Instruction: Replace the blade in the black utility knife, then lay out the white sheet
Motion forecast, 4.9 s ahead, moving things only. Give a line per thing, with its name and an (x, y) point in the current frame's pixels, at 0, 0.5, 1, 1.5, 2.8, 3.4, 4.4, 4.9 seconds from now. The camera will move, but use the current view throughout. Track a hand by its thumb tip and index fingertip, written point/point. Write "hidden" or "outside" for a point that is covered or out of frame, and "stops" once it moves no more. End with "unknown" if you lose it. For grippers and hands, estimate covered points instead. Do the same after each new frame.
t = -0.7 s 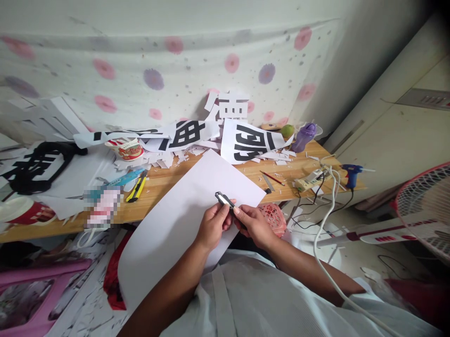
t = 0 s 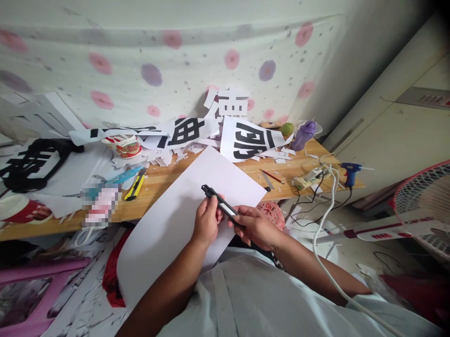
black utility knife: (221, 204) (213, 200) (209, 199) (213, 199) (218, 204) (220, 205) (221, 205) (221, 200)
silver snap-off blade: (226, 209) (229, 213) (267, 189) hidden hidden hidden (284, 190) (284, 190)
silver snap-off blade: (268, 181) (268, 181) (268, 181) (268, 181) (268, 179) (267, 179) (275, 191) (263, 201)
left hand: (217, 196)/(223, 199) (206, 190)/(214, 195) (204, 190)/(211, 194) (210, 190)/(214, 195) (216, 194)/(219, 199) (218, 196)/(220, 201) (219, 195)/(222, 200) (217, 192)/(221, 196)
right hand: (232, 217)/(232, 218) (235, 215)/(238, 222) (272, 196)/(272, 203) unknown

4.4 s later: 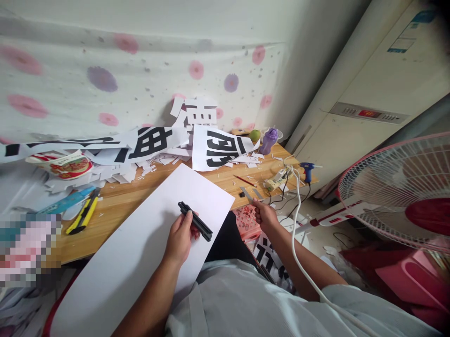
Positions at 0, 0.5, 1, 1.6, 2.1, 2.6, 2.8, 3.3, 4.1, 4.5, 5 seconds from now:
silver snap-off blade: (249, 198) (238, 210) (223, 228) (224, 229) (222, 229) (218, 228) (212, 226) (210, 225) (210, 225) (206, 224) (196, 219)
left hand: (192, 211)/(196, 216) (189, 208)/(195, 211) (184, 210)/(193, 211) (183, 213)/(193, 212) (183, 213)/(194, 212) (192, 216)/(196, 212) (198, 219)/(196, 213) (196, 218)/(195, 212) (200, 220)/(197, 214) stops
right hand: (253, 199)/(257, 206) (249, 215)/(257, 222) (237, 231)/(244, 237) (238, 231)/(245, 237) (236, 232)/(243, 238) (226, 227)/(233, 232) (221, 225)/(228, 230) (225, 232)/(225, 233) (225, 232)/(223, 234) (221, 232)/(221, 221) (216, 232)/(217, 232)

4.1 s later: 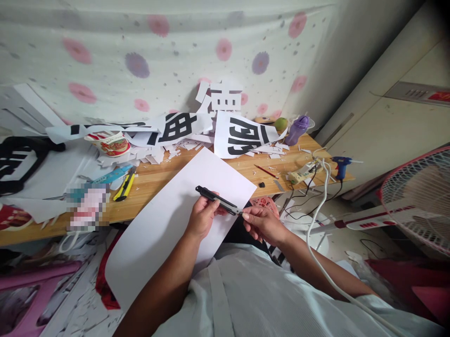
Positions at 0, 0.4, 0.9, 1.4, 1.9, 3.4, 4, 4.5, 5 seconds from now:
silver snap-off blade: (231, 207) (226, 205) (217, 200) (218, 199) hidden hidden hidden hidden hidden
small black knife end cap: (262, 184) (262, 184) (262, 184) (262, 184) (262, 184) (238, 205) (236, 212) (237, 214) (236, 211)
right hand: (243, 215)/(241, 217) (240, 215)/(239, 206) (235, 214)/(235, 215) (232, 210)/(237, 218) (262, 188)/(262, 179) (241, 210)/(238, 201) (240, 215)/(234, 205) (239, 216)/(236, 208) (242, 206)/(231, 206)

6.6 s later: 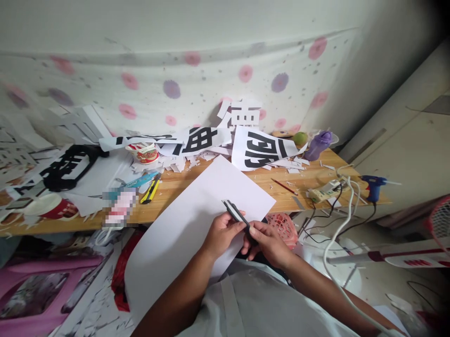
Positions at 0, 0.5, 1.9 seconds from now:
black utility knife: (239, 219) (239, 220) (258, 209)
left hand: (245, 222)/(244, 215) (241, 219)/(245, 217) (160, 213)/(159, 214)
right hand: (248, 229)/(246, 234) (248, 230)/(243, 236) (256, 219)/(258, 213)

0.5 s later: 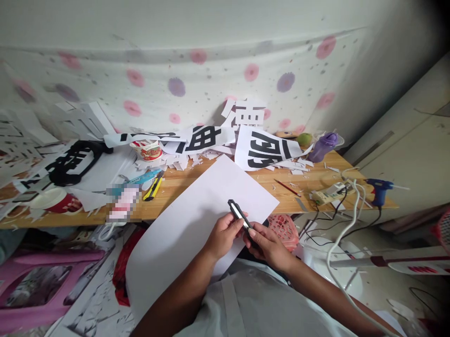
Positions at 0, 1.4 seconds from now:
black utility knife: (242, 220) (261, 210)
left hand: (244, 219)/(247, 217) (162, 210)/(162, 212)
right hand: (250, 230)/(245, 236) (258, 219)/(260, 213)

